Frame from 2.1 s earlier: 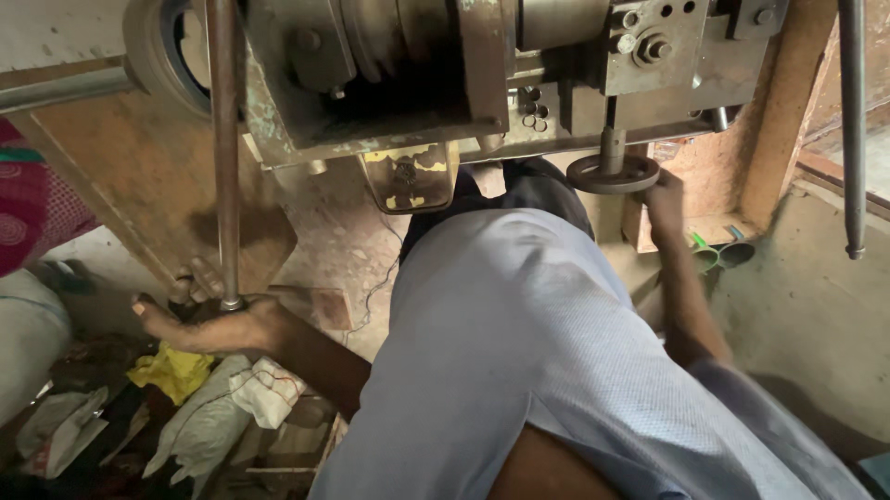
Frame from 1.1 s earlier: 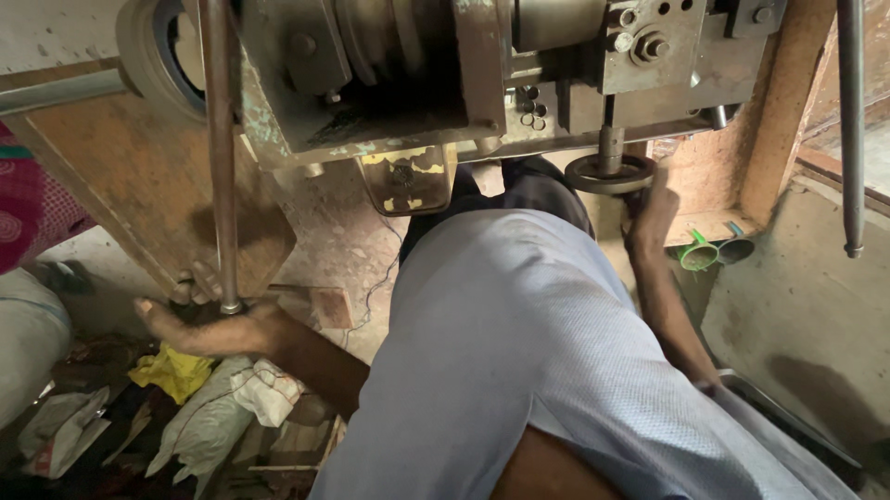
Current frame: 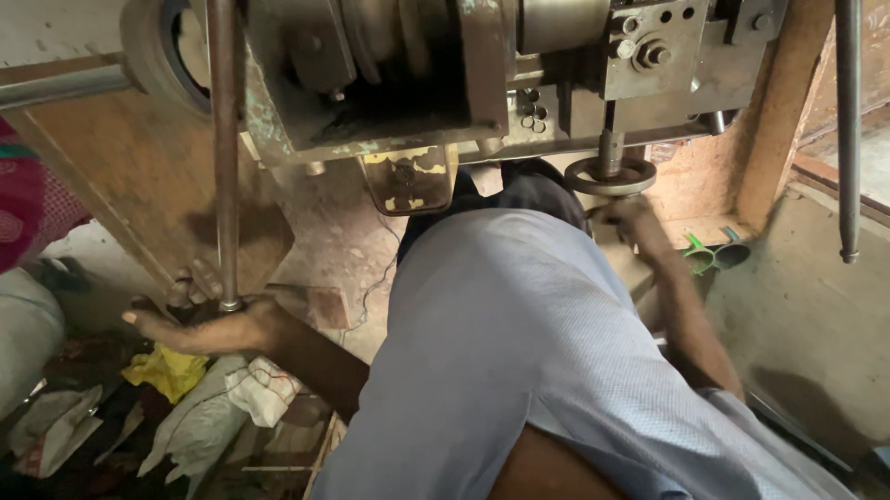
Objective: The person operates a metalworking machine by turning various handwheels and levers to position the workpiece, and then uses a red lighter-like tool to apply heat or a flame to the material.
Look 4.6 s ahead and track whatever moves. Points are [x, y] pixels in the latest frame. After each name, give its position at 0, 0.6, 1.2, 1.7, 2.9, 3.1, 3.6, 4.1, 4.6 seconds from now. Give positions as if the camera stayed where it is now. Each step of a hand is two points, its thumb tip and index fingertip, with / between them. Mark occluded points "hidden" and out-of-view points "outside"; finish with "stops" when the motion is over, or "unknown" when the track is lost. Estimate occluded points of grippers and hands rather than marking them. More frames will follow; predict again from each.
left hand: [129, 322]/[133, 290] [238, 276]/[152, 306] [259, 306]/[159, 305] [143, 338]/[145, 294] [127, 329]/[136, 288] [131, 332]/[139, 292] [124, 328]/[132, 291] [210, 301]/[148, 329] [135, 349]/[105, 336]
right hand: [609, 202]/[612, 185] [681, 168]/[629, 170] [606, 182]/[592, 195] [582, 203]/[579, 203] [684, 169]/[631, 178] [688, 169]/[637, 186] [578, 185]/[580, 179] [593, 181]/[578, 175] [605, 180]/[603, 173]

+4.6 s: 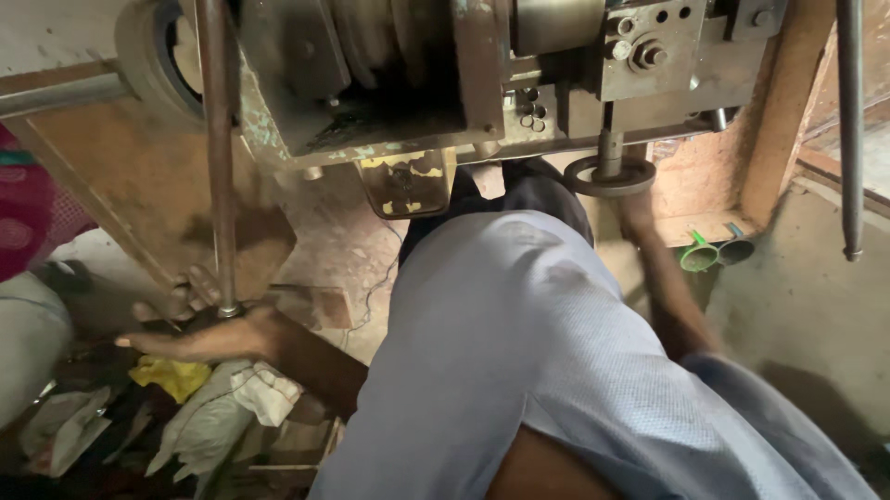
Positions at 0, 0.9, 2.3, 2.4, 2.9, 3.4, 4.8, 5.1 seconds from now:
long steel lever with knob: [220, 158] [228, 153] [232, 158] [230, 161] [234, 160] stops
left hand: [150, 351]/[121, 338] [134, 335]/[148, 296] [144, 342]/[156, 297] [135, 345]/[149, 300] [139, 341]/[155, 299] [146, 339]/[156, 293] [157, 351]/[137, 333] [146, 354]/[156, 303]
right hand: [616, 175]/[614, 167] [681, 161]/[643, 180] [586, 190]/[588, 180] [609, 185]/[604, 182] [698, 160]/[652, 191] [582, 180]/[577, 183] [688, 171]/[639, 168] [701, 163]/[647, 182]

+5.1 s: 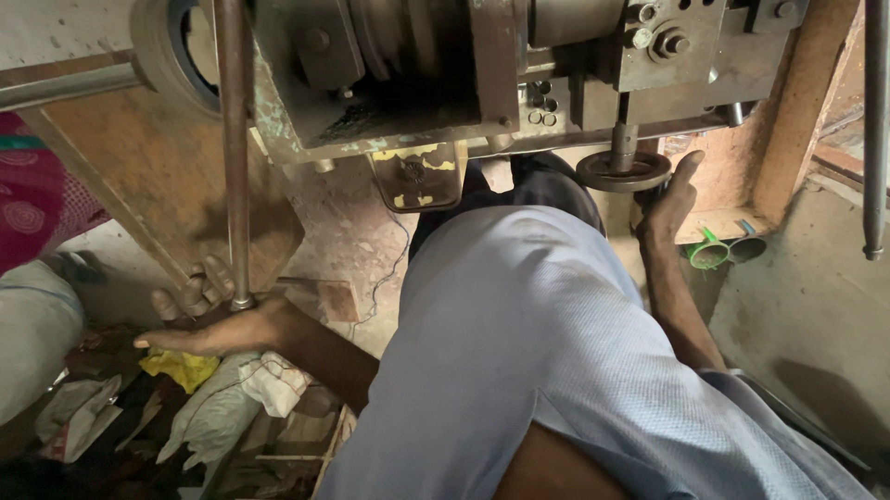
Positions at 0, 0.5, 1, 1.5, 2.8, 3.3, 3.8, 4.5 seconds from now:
round metal handwheel: [623, 171] [629, 169] [621, 164] [625, 169] [628, 165] [627, 151] [619, 137] [643, 150]
long steel lever with knob: [236, 151] [242, 151] [241, 154] [238, 153] [235, 147] [228, 135] [279, 108] [314, 100]
left hand: [146, 346]/[157, 296] [144, 341]/[160, 285] [195, 330]/[138, 321] [142, 341]/[156, 288] [150, 334]/[160, 288] [190, 309]/[179, 285] [319, 245]/[286, 229] [370, 234]/[332, 199]
right hand: [702, 158]/[648, 178] [604, 176]/[606, 174] [573, 185]/[578, 185] [635, 189]/[624, 182] [578, 179]/[578, 188] [601, 161]/[601, 168] [621, 146]/[629, 148] [727, 55]/[719, 22]

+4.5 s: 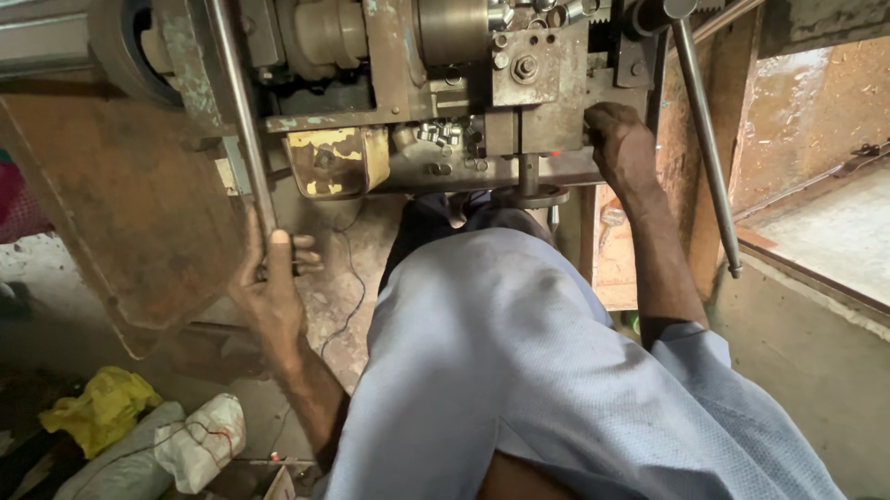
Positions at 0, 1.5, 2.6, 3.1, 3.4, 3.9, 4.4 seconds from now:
long steel lever with knob: [245, 118] [292, 133] stops
left hand: [280, 234]/[252, 204] [343, 234]/[310, 207] stops
right hand: [598, 135]/[587, 110] outside [602, 53]/[620, 5] unknown

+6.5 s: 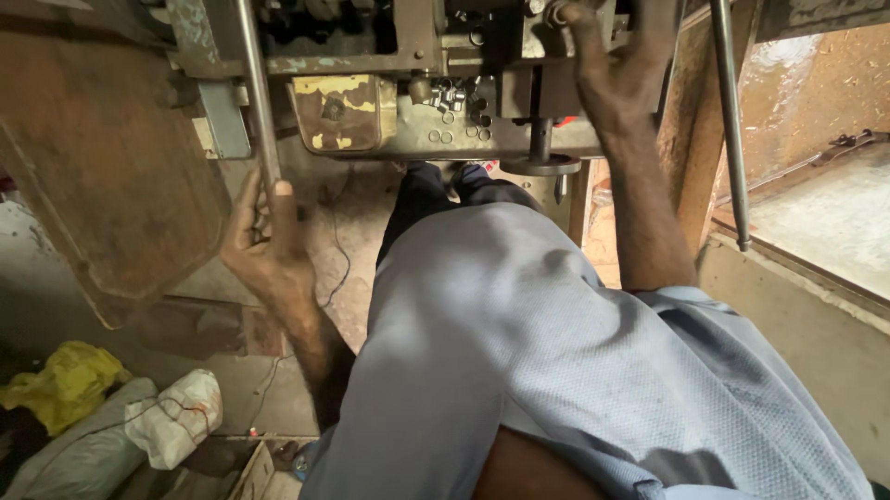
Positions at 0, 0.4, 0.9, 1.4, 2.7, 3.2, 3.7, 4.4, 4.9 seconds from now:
long steel lever with knob: [257, 90] [243, 86] [236, 77] [233, 83] [240, 71] stops
small shiny metal ring: hidden [594, 83] [566, 103] [537, 113] [492, 179] [418, 186] [427, 187] [474, 115] [470, 135]
orange-red plastic handle: hidden hidden hidden hidden [597, 120] hidden hidden [589, 152] [534, 142]
left hand: [286, 185]/[258, 162] [273, 200]/[246, 180] [267, 201]/[247, 183] [262, 201]/[238, 181] [488, 197]/[494, 162] [414, 195]/[403, 150] [418, 197]/[416, 184] [475, 143]/[484, 95] [477, 155]/[480, 108]

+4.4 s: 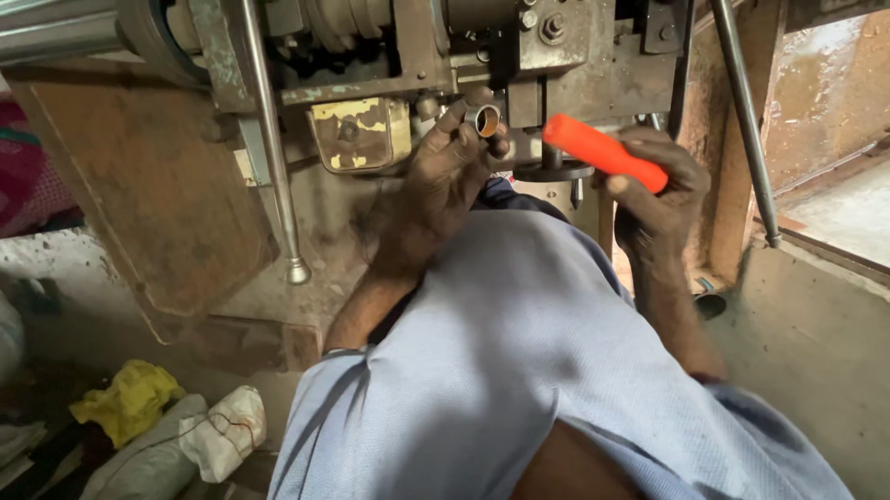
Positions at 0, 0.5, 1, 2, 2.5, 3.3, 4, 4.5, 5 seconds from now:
small shiny metal ring: [485, 121] [482, 140] [480, 146] [480, 139] [473, 124] [485, 140] [488, 147] [492, 150] [488, 157]
orange-red plastic handle: [605, 153] [549, 146] [543, 145] [532, 158] [513, 154] [545, 157] [539, 155] [540, 157] [538, 163]
left hand: [487, 148]/[496, 101] [489, 160]/[491, 115] [486, 150]/[487, 124] [485, 150]/[489, 120] [456, 134]/[476, 106] [489, 156]/[486, 116] [500, 163]/[493, 133] [502, 171]/[493, 136] [500, 175]/[497, 144]
right hand: [617, 181]/[631, 147] [554, 173]/[570, 146] [552, 172]/[564, 150] [522, 179]/[530, 140] [512, 177]/[524, 143] [545, 179]/[558, 146] [540, 174]/[552, 154] [540, 178]/[554, 153] [542, 186]/[551, 158]

